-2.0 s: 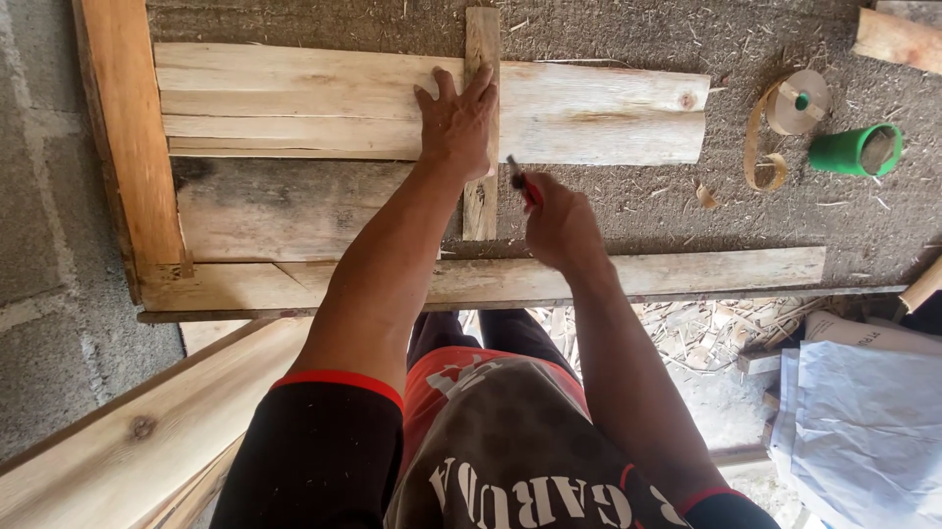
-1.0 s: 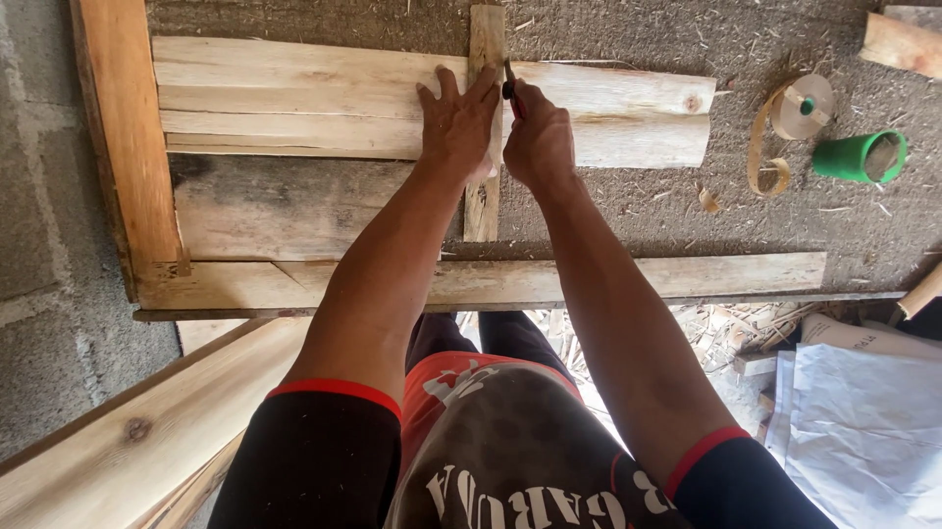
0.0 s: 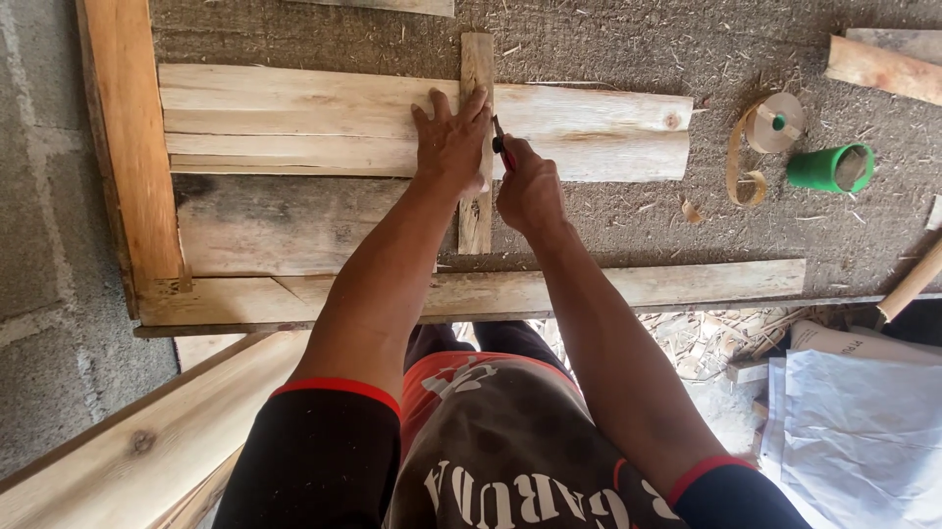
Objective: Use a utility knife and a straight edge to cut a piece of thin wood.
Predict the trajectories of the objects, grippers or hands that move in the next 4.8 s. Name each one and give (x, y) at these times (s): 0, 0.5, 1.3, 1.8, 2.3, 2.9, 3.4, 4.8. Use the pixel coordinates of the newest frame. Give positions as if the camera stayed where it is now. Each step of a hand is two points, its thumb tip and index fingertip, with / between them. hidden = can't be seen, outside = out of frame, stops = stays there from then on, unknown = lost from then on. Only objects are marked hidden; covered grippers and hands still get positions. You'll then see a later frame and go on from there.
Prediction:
red utility knife: (505, 153) (505, 154) (506, 153) (504, 175) (504, 210) (519, 226) (512, 123) (502, 223)
left hand: (473, 194)/(483, 102) (476, 196)/(485, 100) (475, 191)/(484, 101) (471, 187)/(484, 97) (469, 183)/(488, 100) (482, 196)/(493, 108) (469, 167)/(487, 110) (489, 200)/(487, 100)
right hand: (516, 168)/(504, 141) (515, 170)/(505, 141) (518, 169)/(507, 142) (517, 188)/(503, 164) (517, 222)/(508, 194) (524, 242)/(515, 210) (522, 141)/(516, 110) (513, 236)/(499, 209)

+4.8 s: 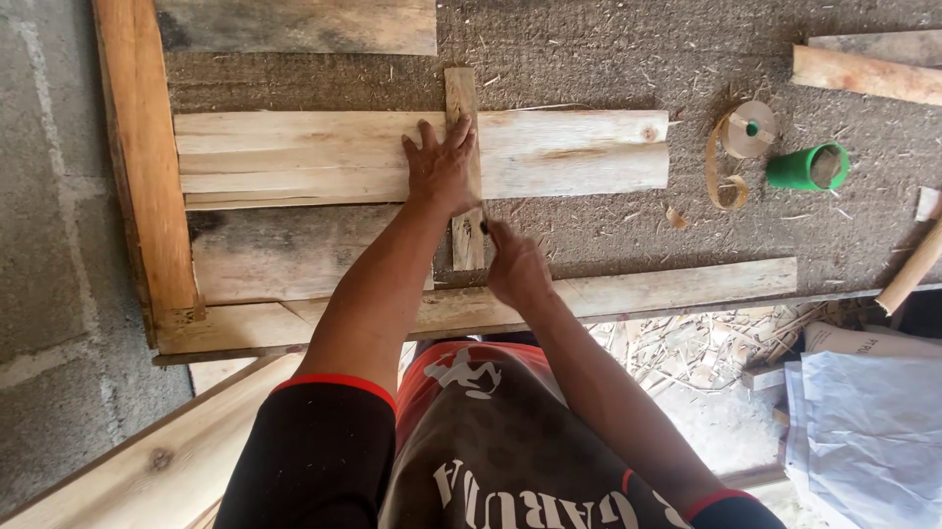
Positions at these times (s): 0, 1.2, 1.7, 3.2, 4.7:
red utility knife: (490, 235) (567, 270) stops
wooden straight edge: (465, 169) (473, 182) (475, 183) (473, 187) (511, 209)
pale thin wood piece with a knot: (574, 151) (573, 163) (577, 162) (655, 192) (645, 232)
left hand: (479, 215)/(470, 125) (475, 222)/(478, 138) (477, 225)/(480, 141) (475, 221)/(482, 142) (574, 222)/(564, 201)
right hand: (501, 247)/(486, 222) (664, 184)/(681, 152) (678, 160)/(692, 149) (744, 254)/(744, 248) (717, 257)/(719, 253)

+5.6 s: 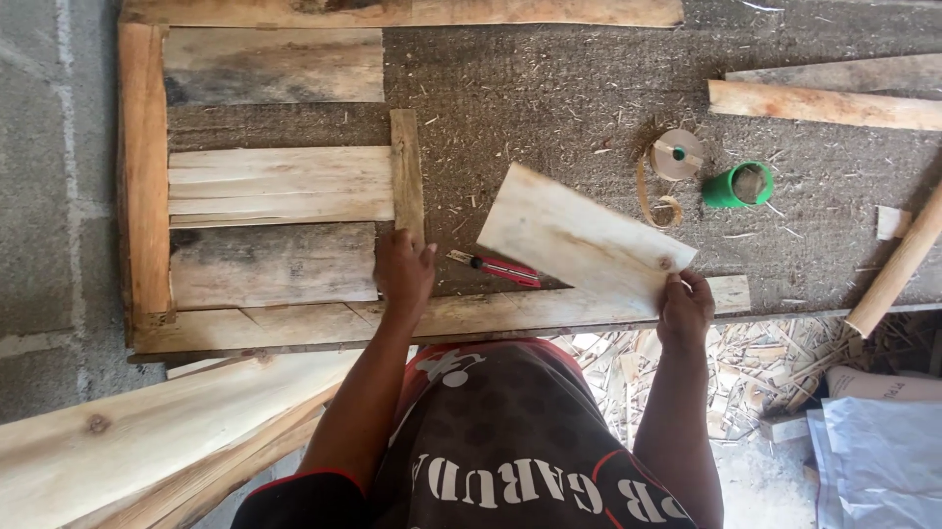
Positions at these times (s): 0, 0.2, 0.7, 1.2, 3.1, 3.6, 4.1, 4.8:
red utility knife: (499, 269) (499, 269) (499, 269) (499, 269) (499, 269) (481, 279) (481, 268) (488, 246)
wooden straight edge: (408, 191) (406, 192) (408, 196) (396, 190) (614, 164) (604, 151) stops
pale thin wood piece with a knot: (586, 238) (622, 214) (826, 172) (839, 190) (806, 173) stops
left hand: (434, 247)/(412, 238) (425, 258)/(397, 236) (421, 265)/(390, 233) (416, 255)/(374, 232) (871, 383)/(894, 323) (825, 373)/(840, 327) unknown
right hand: (674, 275)/(677, 271) (700, 275)/(705, 270) (838, 269)/(825, 266) (834, 271)/(830, 263) (543, 232)/(549, 210) (492, 291)/(493, 261) (500, 276)/(496, 255) (610, 239)/(608, 233)

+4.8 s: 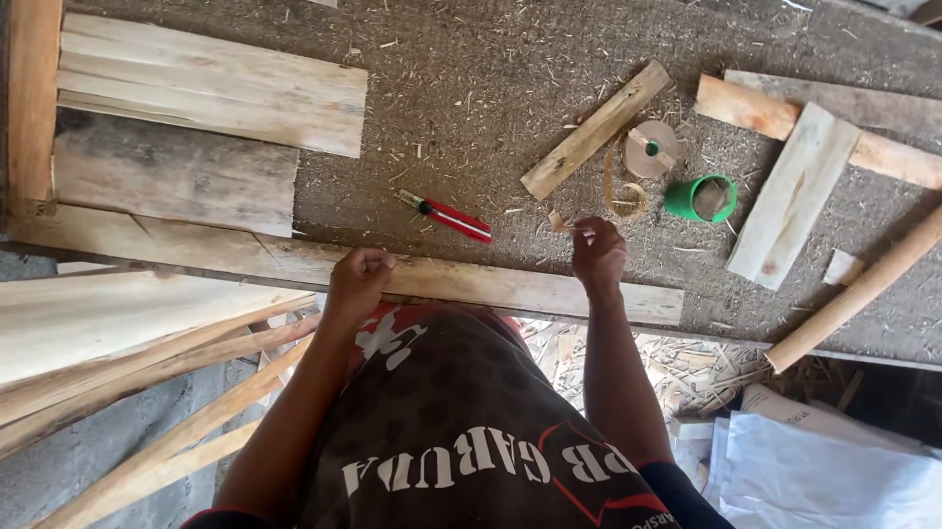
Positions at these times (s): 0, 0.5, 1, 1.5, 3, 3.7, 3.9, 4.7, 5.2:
small piece of brown paper tape: (558, 222) (561, 222) (565, 222) (524, 249) (646, 247) (696, 191) (691, 183) (689, 189) (685, 188)
left hand: (391, 261)/(387, 259) (400, 265)/(396, 261) (405, 264)/(398, 258) (453, 264)/(451, 271) (659, 249)/(657, 246) (705, 184)/(704, 182) (691, 174)/(691, 159) (683, 179)/(645, 172) (683, 185)/(675, 162)
right hand: (579, 230)/(578, 223) (564, 220)/(570, 218) (587, 222)/(587, 223) (534, 241)/(531, 242) (658, 247)/(655, 251) (717, 189)/(727, 191) (715, 188)/(731, 185) (726, 191)/(747, 189) (714, 188)/(734, 180)

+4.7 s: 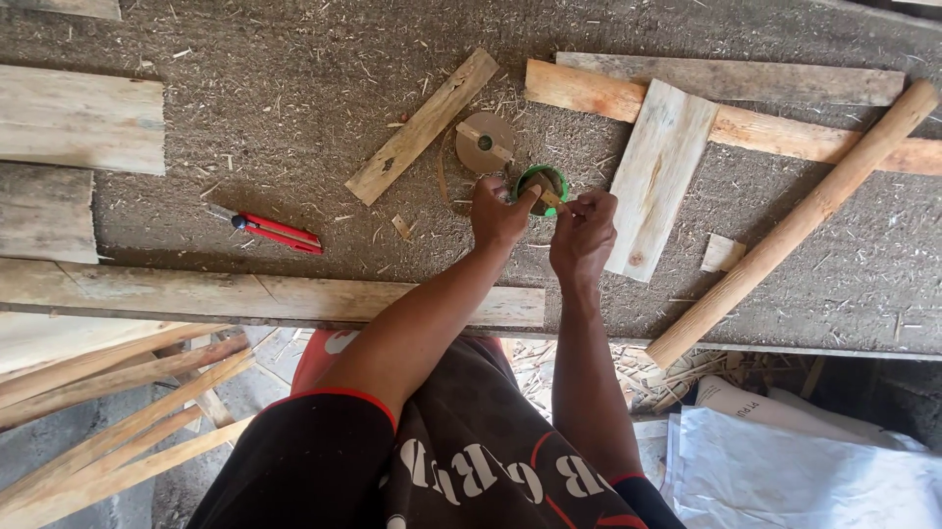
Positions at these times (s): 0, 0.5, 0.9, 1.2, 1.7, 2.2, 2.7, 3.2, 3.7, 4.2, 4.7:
small piece of brown paper tape: (549, 198) (541, 197) (540, 194) (538, 195) (466, 212) (259, 214) (69, 205) outside outside outside outside
left hand: (533, 189)/(499, 182) (528, 196)/(519, 171) (533, 189)/(524, 170) (527, 189)/(522, 172) (460, 213)/(460, 211) (242, 221)/(239, 210) outside outside outside outside outside
right hand: (566, 202)/(584, 199) (553, 200)/(570, 190) (546, 193)/(575, 184) (554, 193)/(571, 186) (472, 214)/(471, 214) (269, 210)/(274, 216) (71, 200)/(83, 201) outside outside outside outside

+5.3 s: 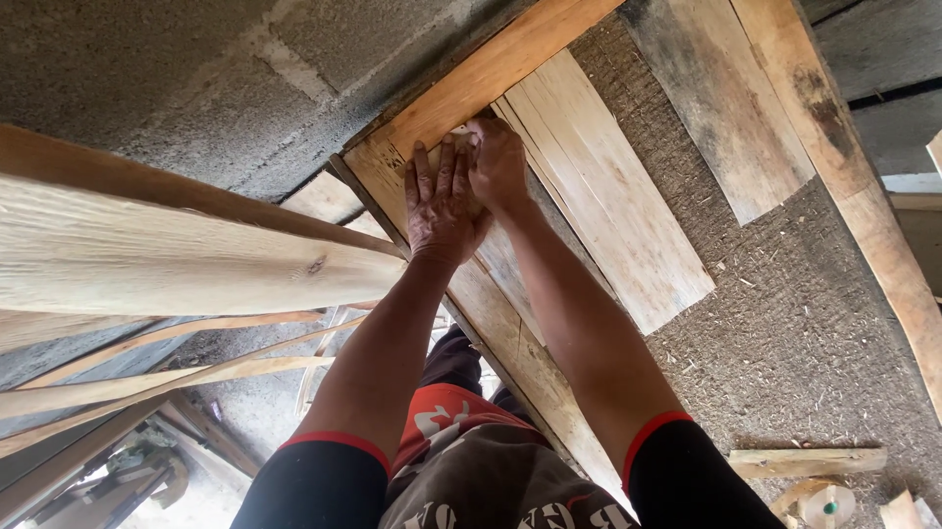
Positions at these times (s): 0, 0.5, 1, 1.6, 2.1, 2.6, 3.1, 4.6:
right hand: (474, 141)/(470, 123) (470, 159)/(459, 118) (481, 155)/(475, 112) (471, 166)/(454, 133) (487, 161)/(475, 121) (480, 168)/(458, 134) (475, 159)/(467, 109) (558, 367)/(560, 343)

